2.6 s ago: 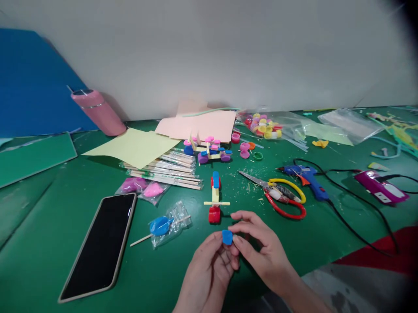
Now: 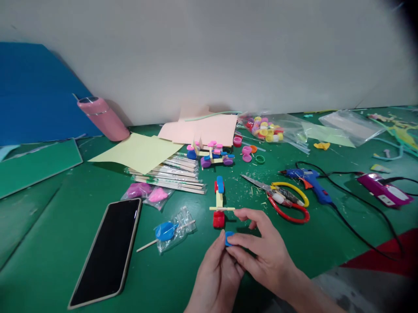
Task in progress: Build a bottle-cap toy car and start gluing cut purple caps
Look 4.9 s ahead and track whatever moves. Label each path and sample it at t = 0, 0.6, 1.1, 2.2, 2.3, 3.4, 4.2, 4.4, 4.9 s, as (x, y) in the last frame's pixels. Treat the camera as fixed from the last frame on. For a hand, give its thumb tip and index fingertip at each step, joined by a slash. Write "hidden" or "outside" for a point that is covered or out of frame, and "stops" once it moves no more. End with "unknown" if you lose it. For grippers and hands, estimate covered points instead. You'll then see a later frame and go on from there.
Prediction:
small blue clay piece: (229, 239) (232, 240) (232, 239) (228, 236) (228, 237) (228, 243) (230, 249) (232, 254) (233, 252)
left hand: (227, 230)/(236, 230) (230, 234)/(232, 239) (230, 233)/(232, 234) (227, 227)/(232, 225) (227, 227)/(232, 225) (226, 234)/(232, 234) (226, 240)/(235, 246) (228, 244)/(236, 244) (231, 238)/(238, 246)
right hand: (235, 244)/(227, 243) (239, 246)/(231, 243) (237, 248)/(231, 243) (236, 242)/(231, 245) (236, 242)/(230, 243) (233, 250)/(228, 246) (243, 245)/(231, 241) (239, 247)/(228, 247) (237, 244)/(233, 249)

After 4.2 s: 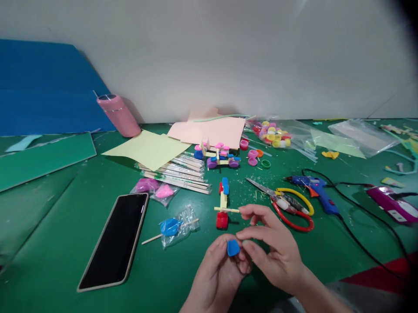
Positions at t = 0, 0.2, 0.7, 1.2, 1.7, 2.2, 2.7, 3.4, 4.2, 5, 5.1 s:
small blue clay piece: (233, 248) (235, 253) (236, 252) (235, 248) (232, 249) (231, 242) (229, 236) (228, 240) (215, 223) (219, 221) (219, 222)
left hand: (229, 239)/(238, 245) (232, 243)/(239, 243) (235, 238)/(241, 246) (232, 238)/(239, 246) (231, 236)/(237, 241) (228, 235)/(238, 242) (227, 235)/(231, 224) (232, 237)/(233, 235) (216, 218)/(215, 222) (222, 216)/(224, 226) (221, 216)/(224, 225)
right hand: (247, 245)/(235, 240) (242, 247)/(232, 245) (240, 244)/(236, 248) (238, 235)/(233, 244) (237, 241)/(231, 245) (244, 231)/(232, 227) (239, 234)/(235, 238) (238, 236)/(236, 236) (229, 220)/(220, 212) (230, 222)/(224, 205) (230, 224)/(225, 201)

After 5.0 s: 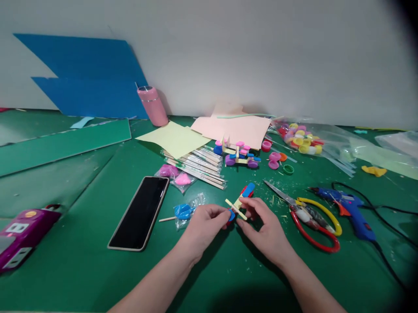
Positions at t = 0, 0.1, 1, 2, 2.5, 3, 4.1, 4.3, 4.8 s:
small blue clay piece: (232, 216) (231, 216) (239, 236) (232, 223) (235, 212) stops
left hand: (235, 211)/(236, 222) (234, 212)/(236, 221) (239, 233)/(243, 242) (235, 227)/(236, 222) (235, 217)/(237, 211) stops
right hand: (242, 220)/(238, 201) (242, 221)/(240, 198) (241, 239)/(234, 231) (257, 231)/(256, 208) (244, 215)/(236, 207) (244, 216)/(236, 210) (244, 218)/(237, 210) (244, 219)/(238, 212) (246, 220)/(241, 212)

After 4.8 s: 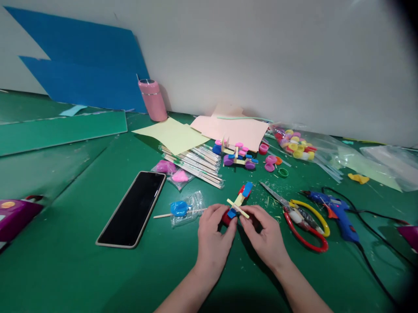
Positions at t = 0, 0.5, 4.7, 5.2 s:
small blue clay piece: (232, 213) (232, 212) (239, 240) (239, 240)
left hand: (233, 219)/(234, 212) (235, 218)/(234, 213) (237, 243)/(241, 241) (236, 241)/(241, 240)
right hand: (243, 219)/(238, 211) (330, 220)/(327, 212) unknown

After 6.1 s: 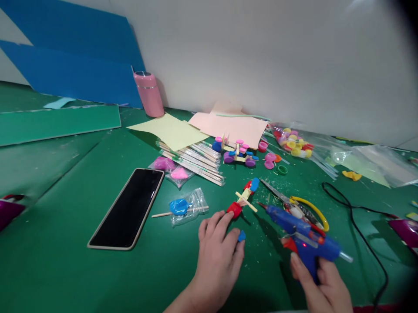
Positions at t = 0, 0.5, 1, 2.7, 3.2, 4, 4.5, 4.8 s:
small blue clay piece: (241, 237) (241, 235) (241, 234) (241, 245) (239, 256) (232, 250) (228, 220) (227, 215)
stick toy vehicle with red bottle-cap wheels: (243, 199) (244, 198) (244, 197) (253, 218) (253, 218) (245, 210) (241, 199) (243, 199)
blue hot glue gun: (307, 237) (316, 232) hidden (378, 235) (354, 216) (329, 196) stops
left hand: (239, 237)/(243, 236) (238, 236)/(243, 235) (239, 236)/(243, 234) (236, 246)/(241, 241) (236, 261)/(239, 253) (231, 254)/(234, 246) (228, 224)/(232, 220) (228, 217)/(233, 213)
right hand: (294, 258)/(296, 247) (306, 253)/(307, 254) unknown

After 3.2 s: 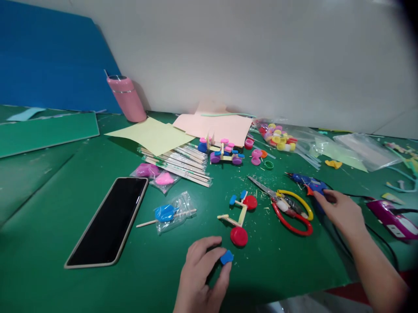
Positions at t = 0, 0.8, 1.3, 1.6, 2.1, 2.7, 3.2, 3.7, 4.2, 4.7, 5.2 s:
small blue clay piece: (227, 257) (219, 252) (214, 223) (213, 218) (215, 209) (219, 208) stops
stick toy vehicle with red bottle-cap wheels: (240, 217) (232, 211) (225, 200) (227, 200) (230, 201) stops
blue hot glue gun: (333, 205) (312, 188) stops
left hand: (224, 263)/(227, 254) (218, 256)/(221, 248) (213, 227)/(218, 222) (214, 220)/(218, 215) (214, 212)/(220, 207) (216, 210)/(221, 205) (217, 210)/(222, 203) (219, 211)/(223, 204) stops

